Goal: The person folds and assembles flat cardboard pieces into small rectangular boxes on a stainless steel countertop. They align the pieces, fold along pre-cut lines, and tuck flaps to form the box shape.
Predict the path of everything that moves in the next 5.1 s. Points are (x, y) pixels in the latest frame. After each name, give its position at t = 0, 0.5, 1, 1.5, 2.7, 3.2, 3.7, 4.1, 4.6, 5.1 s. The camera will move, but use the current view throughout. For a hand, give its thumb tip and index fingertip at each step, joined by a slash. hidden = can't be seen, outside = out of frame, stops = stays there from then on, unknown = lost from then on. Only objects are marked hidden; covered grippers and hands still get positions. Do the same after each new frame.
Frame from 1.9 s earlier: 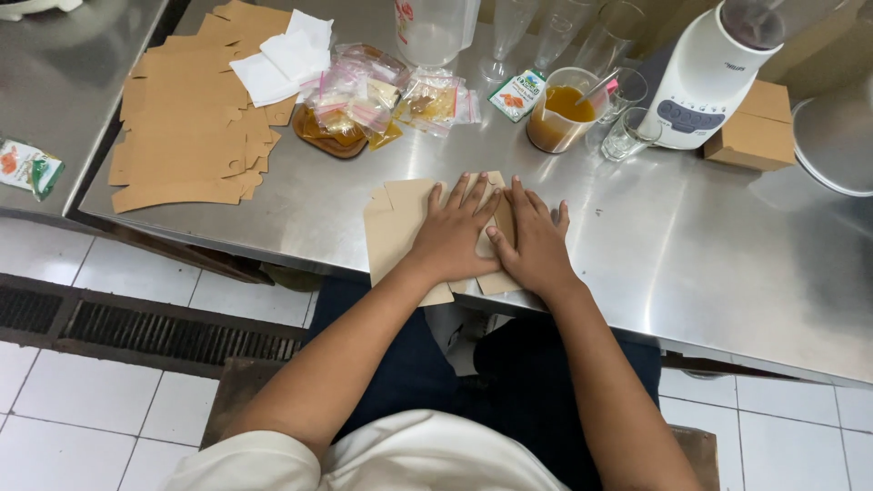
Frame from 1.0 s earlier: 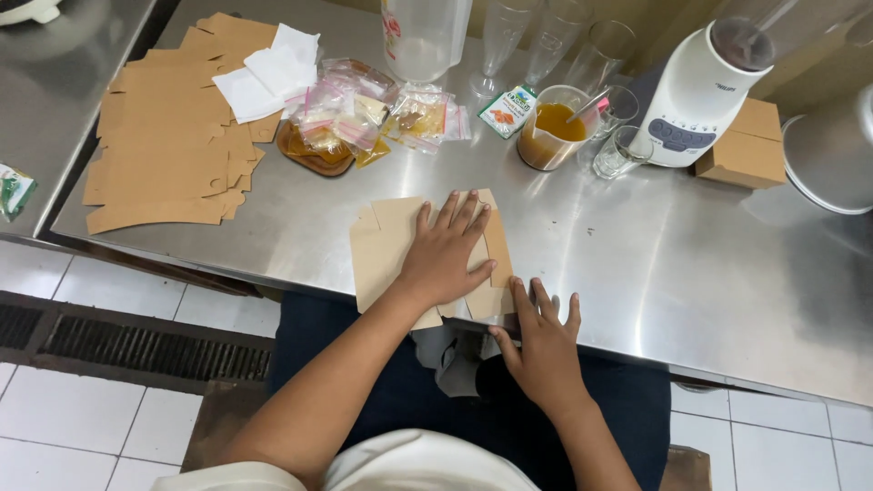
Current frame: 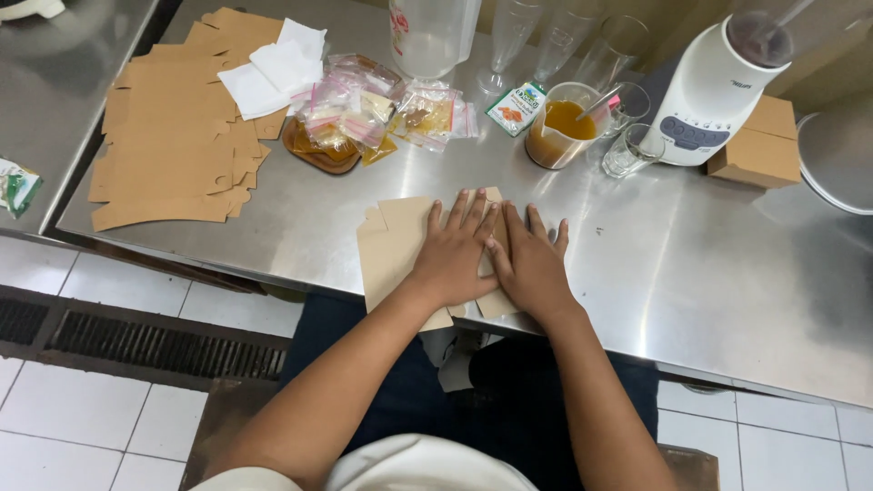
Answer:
left hand: (496, 276)/(496, 209) (505, 270)/(494, 210) (508, 267)/(495, 209) (503, 269)/(497, 210) (502, 261)/(496, 210) (508, 270)/(502, 215) (504, 282)/(502, 216) (500, 285)/(504, 216) (509, 288)/(500, 213) (514, 289)/(499, 214)
right hand: (486, 237)/(506, 207) (496, 299)/(520, 255) (497, 325)/(527, 279) (488, 290)/(522, 244) (479, 323)/(516, 268) (489, 326)/(522, 277) (495, 263)/(513, 231) (490, 240)/(508, 211) (489, 287)/(515, 244) (494, 328)/(522, 278)

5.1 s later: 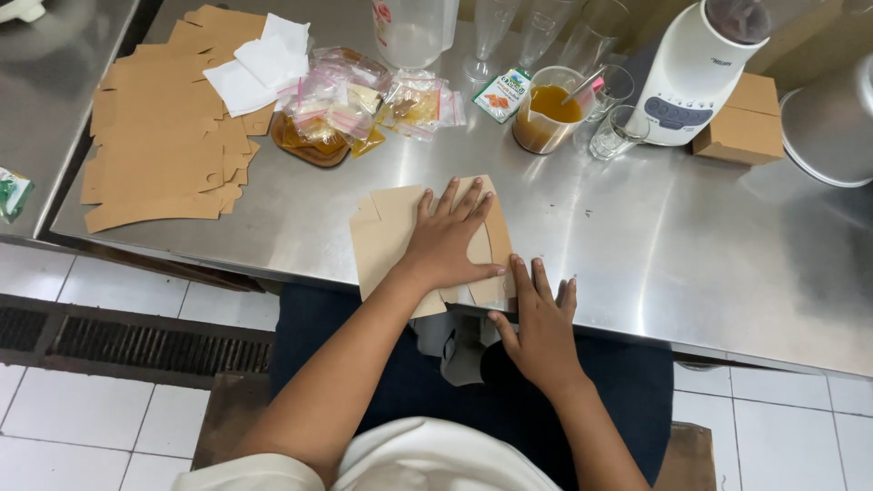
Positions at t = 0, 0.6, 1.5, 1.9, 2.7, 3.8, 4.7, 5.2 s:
brown cardboard box blank: (431, 247) (431, 246) (431, 247) (429, 247) (434, 248) (435, 230) (471, 217) (473, 204)
left hand: (506, 271)/(490, 198) (503, 274)/(492, 201) (491, 271)/(492, 198) (502, 273)/(490, 199) (494, 235)/(478, 183) (445, 304)/(436, 259) (504, 275)/(469, 245) (467, 252)/(466, 245)
right hand: (488, 311)/(514, 261) (487, 290)/(513, 248) (476, 228)/(497, 197) (484, 279)/(508, 236) (481, 323)/(493, 279) (509, 299)/(545, 267) (483, 318)/(513, 266) (466, 301)/(468, 269)

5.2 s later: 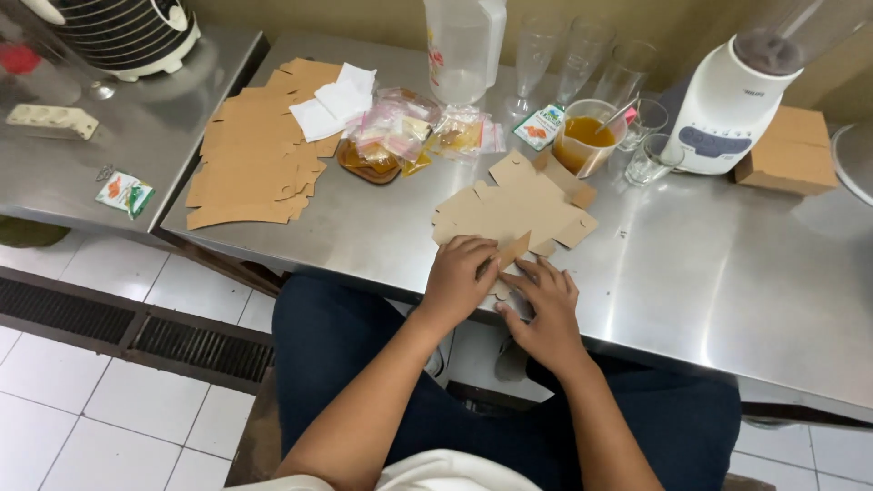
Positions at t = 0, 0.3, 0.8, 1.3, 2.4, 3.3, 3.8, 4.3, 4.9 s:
brown cardboard box blank: (510, 218) (516, 196) (523, 195) (533, 255) (509, 206) (516, 208) (522, 208) (527, 206) (529, 204)
left hand: (501, 260)/(501, 255) (507, 248)/(511, 247) (516, 254)/(511, 256) (510, 315)/(505, 317) (510, 246)/(502, 254) (520, 250)/(513, 254) (526, 253)/(521, 254) (530, 251)/(527, 248) (527, 247)/(527, 243)
right hand: (497, 306)/(501, 278) (510, 288)/(507, 266) (543, 274)/(515, 268) (510, 345)/(512, 347) (503, 272)/(503, 272) (527, 261)/(532, 269) (526, 262)/(532, 269) (527, 261)/(530, 264) (528, 261)/(529, 262)

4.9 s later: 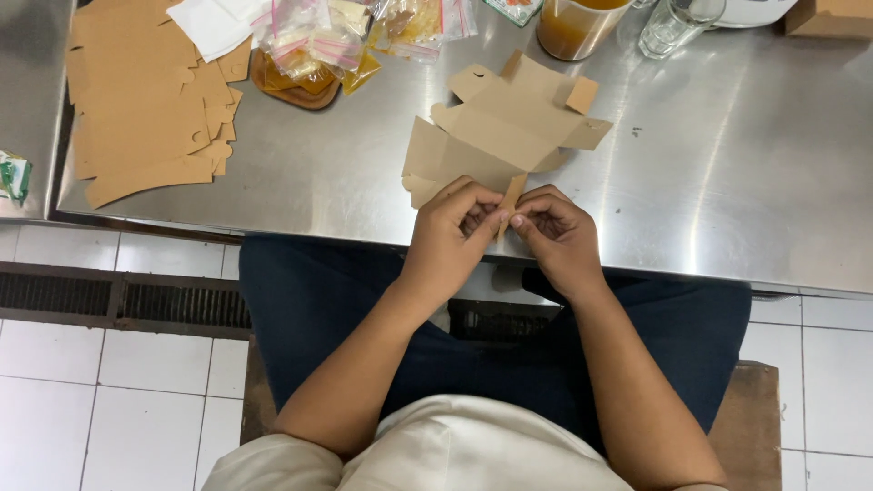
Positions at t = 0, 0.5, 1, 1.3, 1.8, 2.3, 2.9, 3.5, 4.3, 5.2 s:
brown cardboard box blank: (501, 139) (522, 141) (527, 154) (540, 177) (554, 209) (551, 235) (493, 211) (429, 175) (442, 141) (457, 146)
left hand: (505, 210)/(505, 204) (507, 221)/(522, 193) (487, 215)/(485, 215) (487, 233)/(485, 234) (505, 248)/(491, 265) (497, 243)/(487, 253) (504, 227)/(504, 200) (469, 239)/(478, 184) (481, 204)/(485, 194) (509, 182)/(510, 186)
right hand: (511, 215)/(513, 216) (508, 217)/(509, 219) (519, 233)/(511, 228) (518, 245)/(518, 232) (544, 186)/(548, 176) (561, 176)/(572, 155) (561, 203)/(585, 176) (492, 221)/(489, 204) (524, 204)/(516, 195) (517, 201)/(518, 200)

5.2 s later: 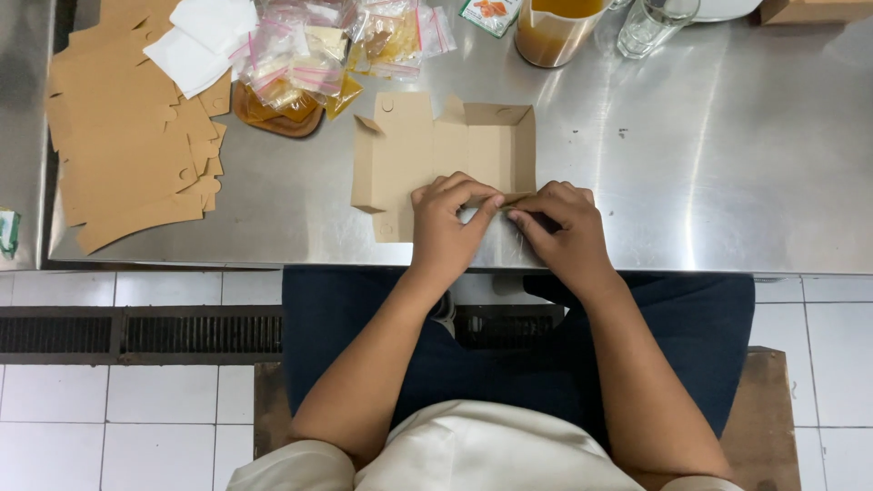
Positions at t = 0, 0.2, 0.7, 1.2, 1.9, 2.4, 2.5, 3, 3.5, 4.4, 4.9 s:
brown cardboard box blank: (445, 164) (450, 168) (452, 167) (452, 167) (449, 159) (448, 160) (449, 160) (450, 160) (445, 164) (443, 165) (421, 190)
left hand: (500, 196)/(501, 200) (508, 198)/(512, 201) (509, 198)/(511, 201) (511, 198)/(513, 202) (493, 189)/(501, 182) (497, 191)/(505, 185) (497, 191)/(507, 188) (501, 194)/(509, 193) (513, 213)/(515, 184) (507, 209)/(517, 208) (490, 199)/(496, 199)
right hand: (510, 213)/(511, 212) (513, 208)/(518, 214) (516, 206)/(522, 212) (517, 207)/(525, 213) (525, 207)/(528, 205) (527, 205)/(528, 204) (528, 205)/(529, 204) (528, 205)/(531, 204) (528, 209)/(535, 204) (527, 209)/(521, 208) (535, 211)/(533, 192)

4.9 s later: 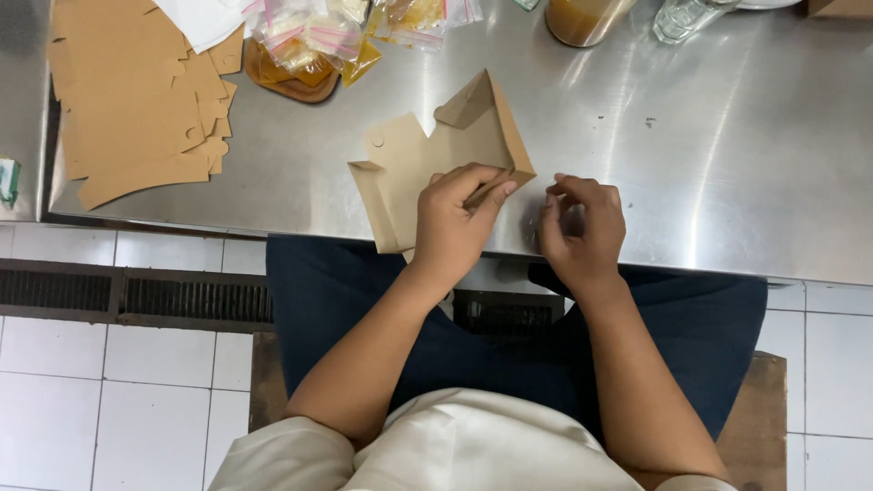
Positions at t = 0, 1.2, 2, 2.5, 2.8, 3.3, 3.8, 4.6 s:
brown cardboard box blank: (439, 166) (460, 179) (462, 174) (463, 174) (463, 172) (461, 169) (465, 166) (456, 166)
left hand: (510, 181)/(516, 181) (500, 191)/(494, 179) (503, 191)/(499, 185) (508, 190)/(502, 186) (512, 194)/(506, 193) (506, 189)/(504, 190) (519, 196)/(517, 197) (513, 208)/(509, 199)
right hand: (554, 196)/(556, 177) (518, 196)/(524, 203) (529, 189)/(535, 188) (528, 190)/(535, 189) (529, 190)/(535, 190) (526, 193)/(531, 191) (529, 192)/(536, 192) (515, 203)/(549, 194)

